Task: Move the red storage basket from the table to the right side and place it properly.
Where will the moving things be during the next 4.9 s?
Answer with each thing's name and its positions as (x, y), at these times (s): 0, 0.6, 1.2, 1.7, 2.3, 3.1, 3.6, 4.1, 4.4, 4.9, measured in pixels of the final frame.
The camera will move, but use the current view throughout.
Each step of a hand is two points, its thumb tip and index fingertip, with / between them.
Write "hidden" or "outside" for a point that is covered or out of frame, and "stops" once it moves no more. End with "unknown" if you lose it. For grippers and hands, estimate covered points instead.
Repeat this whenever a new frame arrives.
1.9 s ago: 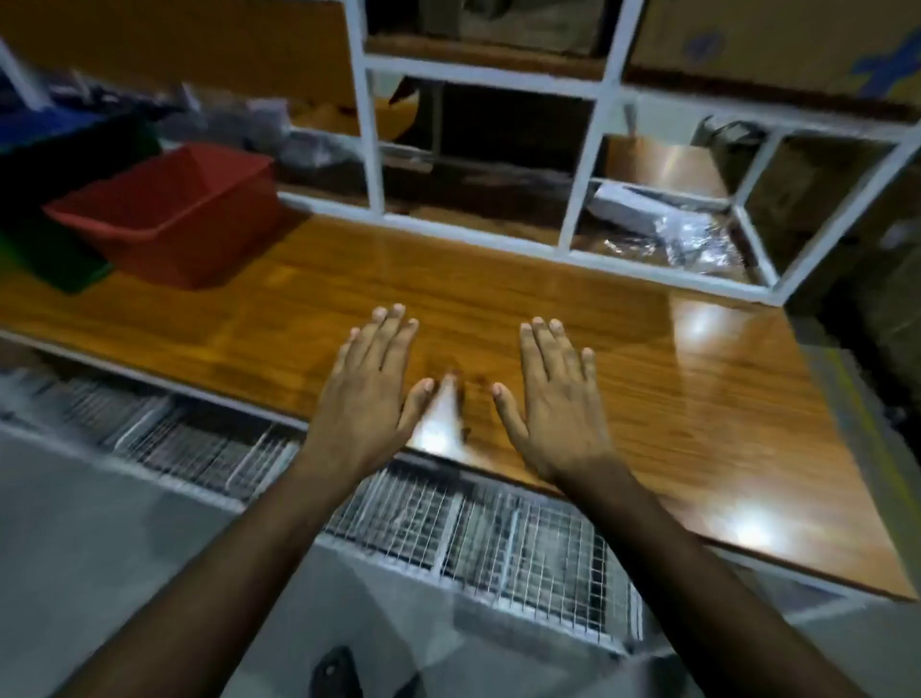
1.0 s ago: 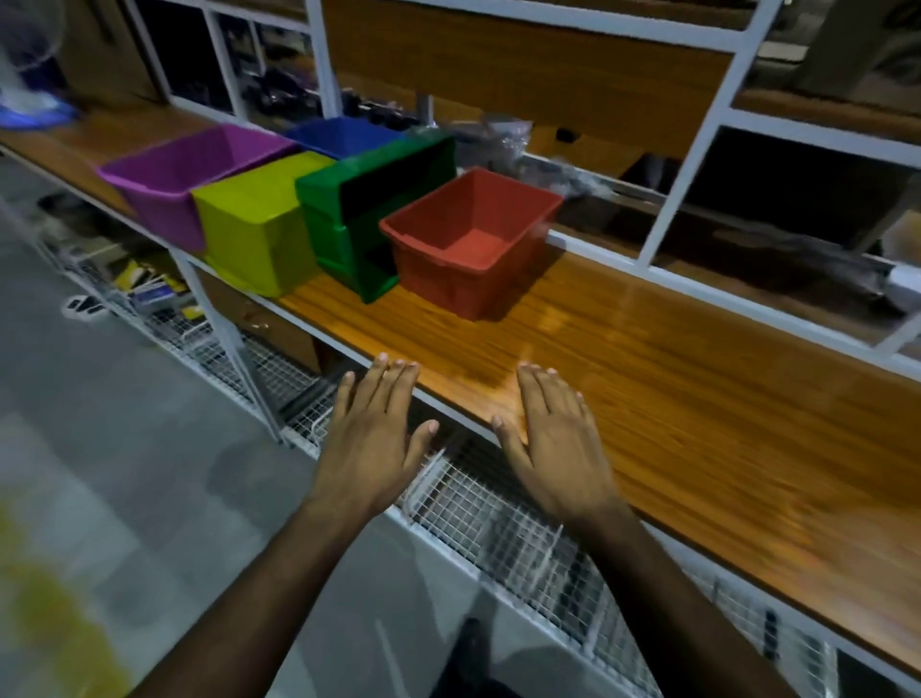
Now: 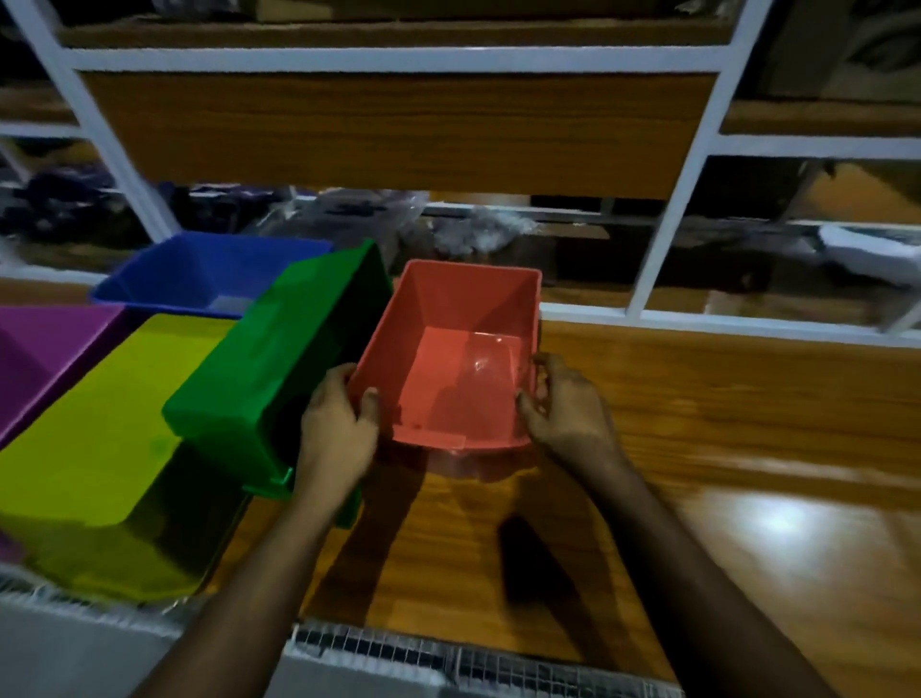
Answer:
red storage basket: (455, 363) (460, 362) (488, 406) (592, 505) outside outside outside outside outside outside
left hand: (370, 392)/(354, 370) (380, 340)/(373, 343) (396, 370)/(410, 367) (503, 427)/(517, 420) outside outside outside outside outside outside
right hand: (515, 389)/(532, 355) (531, 356)/(516, 354) (577, 394)/(574, 400) (727, 567)/(721, 529) unknown

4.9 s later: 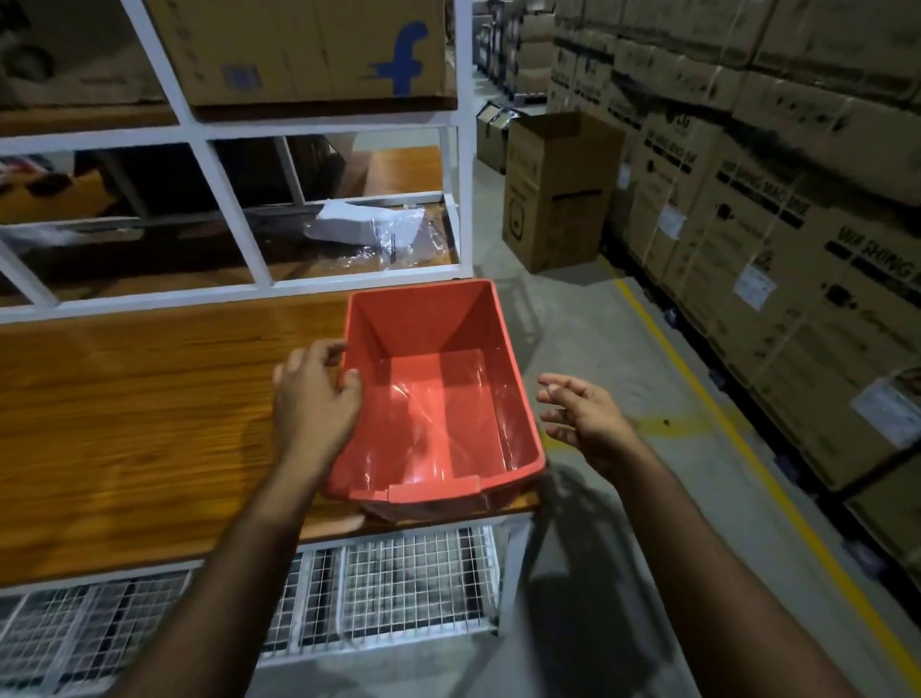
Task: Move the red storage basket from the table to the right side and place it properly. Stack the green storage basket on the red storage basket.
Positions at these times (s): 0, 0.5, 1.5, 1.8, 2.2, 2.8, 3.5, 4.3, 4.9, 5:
left hand: (351, 370)/(346, 345) (531, 389)/(527, 355) (554, 397)/(546, 359) (551, 397)/(545, 360) (549, 397)/(545, 361) (547, 397)/(545, 360) (553, 387)/(538, 357) (302, 412)/(283, 356) outside outside
right hand: (549, 390)/(539, 382) (537, 432)/(523, 427) (535, 431)/(510, 431) (526, 427)/(505, 425) (522, 430)/(504, 423) (528, 431)/(508, 430) (539, 427)/(516, 430) (406, 402)/(404, 348) outside outside

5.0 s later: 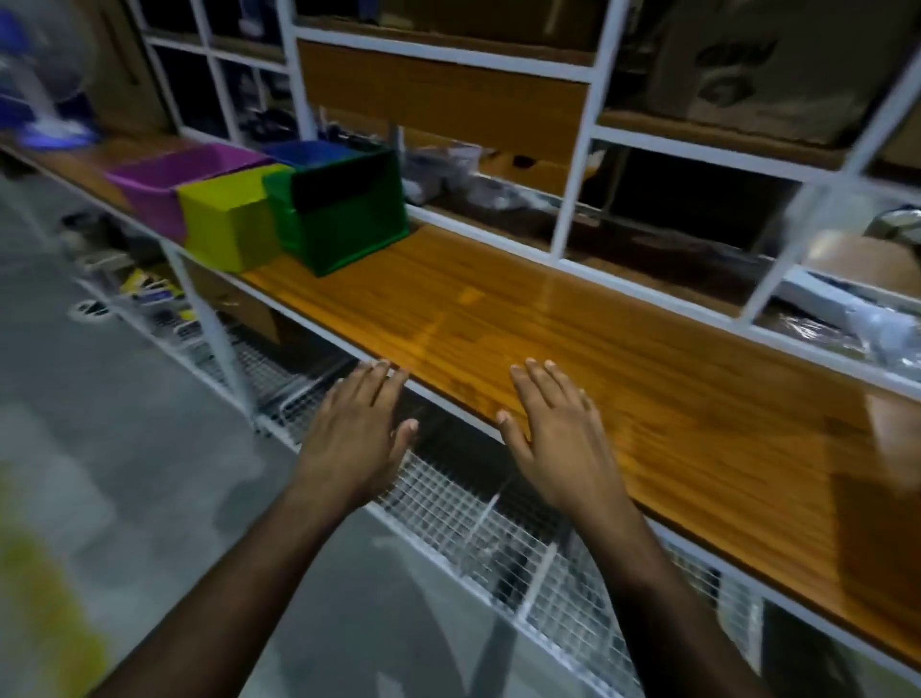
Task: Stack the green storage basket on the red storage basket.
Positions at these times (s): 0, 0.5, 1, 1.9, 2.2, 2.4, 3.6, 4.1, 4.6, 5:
green storage basket: (340, 210) (340, 210) (329, 190) (367, 223) (366, 239) (364, 239) (400, 407) outside outside outside
left hand: (415, 414)/(400, 360) (269, 281)/(260, 244) (302, 173)/(303, 153) (300, 177)/(302, 179) (306, 210)/(304, 208) (311, 194)/(316, 193) (381, 318)/(400, 323) (528, 599)/(549, 630) outside outside
right hand: (501, 406)/(516, 358) (326, 275)/(341, 250) (306, 191)/(324, 175) (387, 223)/(385, 221) (381, 231)/(387, 232) (388, 216)/(386, 224) (373, 441)/(388, 424) outside unknown

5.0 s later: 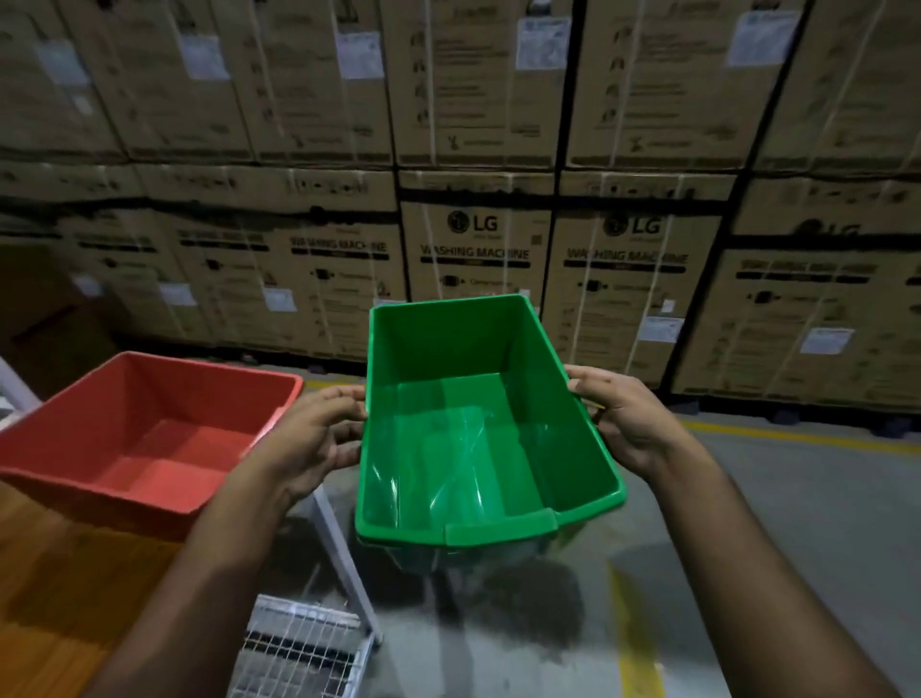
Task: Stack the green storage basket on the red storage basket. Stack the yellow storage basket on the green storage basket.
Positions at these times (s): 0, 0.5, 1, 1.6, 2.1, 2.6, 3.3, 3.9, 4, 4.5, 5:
green storage basket: (472, 429) (332, 293) (192, 303) (163, 367) (178, 403) (183, 404) (199, 385) hidden hidden hidden hidden
left hand: (366, 416)/(385, 397) (247, 298)/(251, 285) (51, 325)/(50, 319) (41, 430)/(41, 409) (81, 482)/(61, 471) (95, 487)/(78, 480) (54, 647)/outside unknown
right hand: (564, 390)/(548, 374) (387, 256)/(369, 250) (234, 245)/(210, 246) (202, 311)/(182, 316) (223, 349)/(213, 350) (228, 352)/(220, 359) (157, 474)/(111, 452) unknown

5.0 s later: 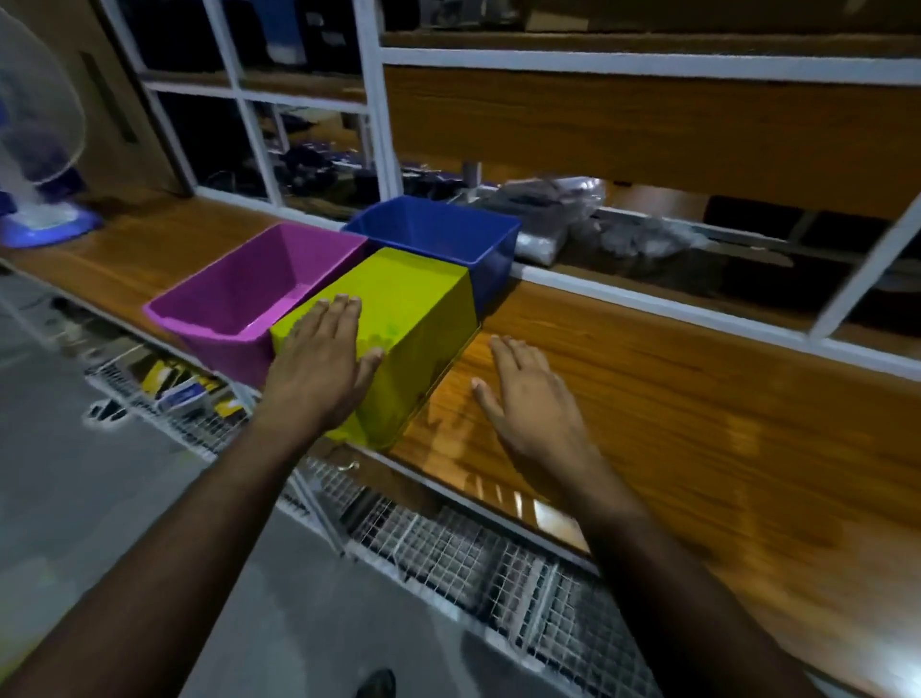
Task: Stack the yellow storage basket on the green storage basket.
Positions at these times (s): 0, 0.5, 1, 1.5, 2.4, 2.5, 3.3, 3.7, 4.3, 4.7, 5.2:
yellow storage basket: (389, 338) (372, 341) (390, 356) (497, 361) (525, 364) (526, 367) (500, 358) (487, 364) (541, 405) (740, 686) hidden
left hand: (379, 346)/(351, 299) (358, 305)/(347, 294) (374, 323)/(362, 289) (472, 320)/(464, 318) (487, 320)/(508, 296) (489, 320)/(510, 298) (455, 299)/(462, 288) (425, 329)/(439, 320) (478, 347)/(497, 347) (648, 513)/(693, 524) unknown
right hand: (475, 377)/(494, 334) (401, 342)/(433, 337) (414, 328)/(446, 345) (477, 322)/(535, 296) (556, 329)/(586, 306) (556, 331)/(586, 308) (563, 374)/(587, 365) (564, 377)/(562, 370) (652, 434)/(636, 418) outside unknown

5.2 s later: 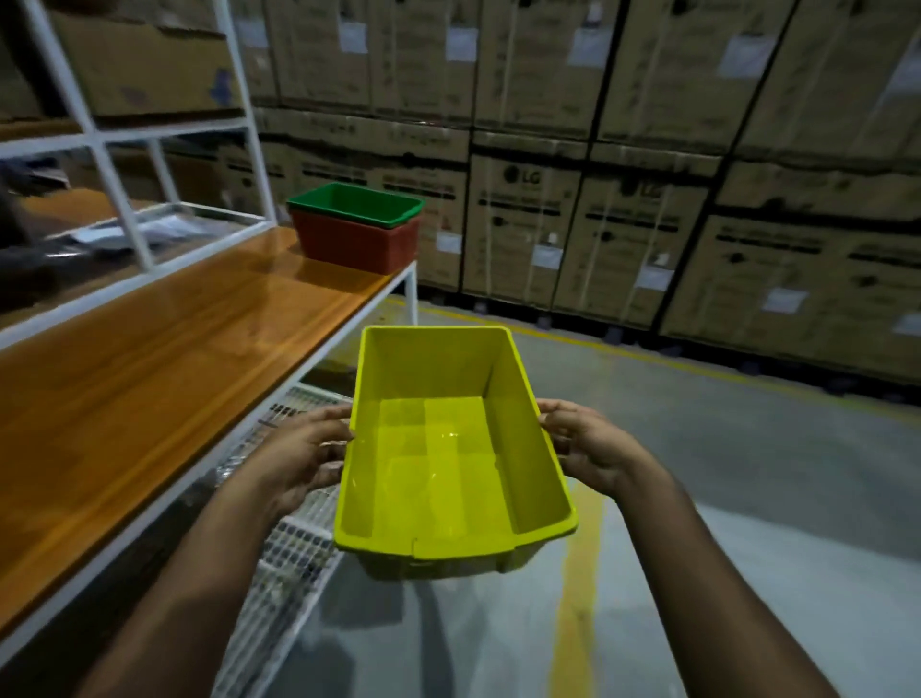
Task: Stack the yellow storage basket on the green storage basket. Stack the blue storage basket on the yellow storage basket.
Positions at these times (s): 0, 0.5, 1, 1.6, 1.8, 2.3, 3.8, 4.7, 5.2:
yellow storage basket: (446, 449) (539, 344) (526, 243) (464, 155) (429, 152) (379, 163) (389, 187) hidden hidden
left hand: (354, 434)/(370, 413) (481, 320)/(491, 311) (482, 226)/(488, 218) (432, 143)/(430, 136) (398, 142)/(398, 134) (347, 158)/(349, 150) (382, 196)/(360, 191) (342, 420)/(292, 442) outside
right hand: (539, 425)/(523, 409) (605, 333)/(589, 323) (573, 234)/(565, 225) (487, 136)/(478, 133) (446, 131)/(435, 131) (390, 147)/(379, 148) (395, 186)/(376, 178) (317, 371)/(250, 361) outside

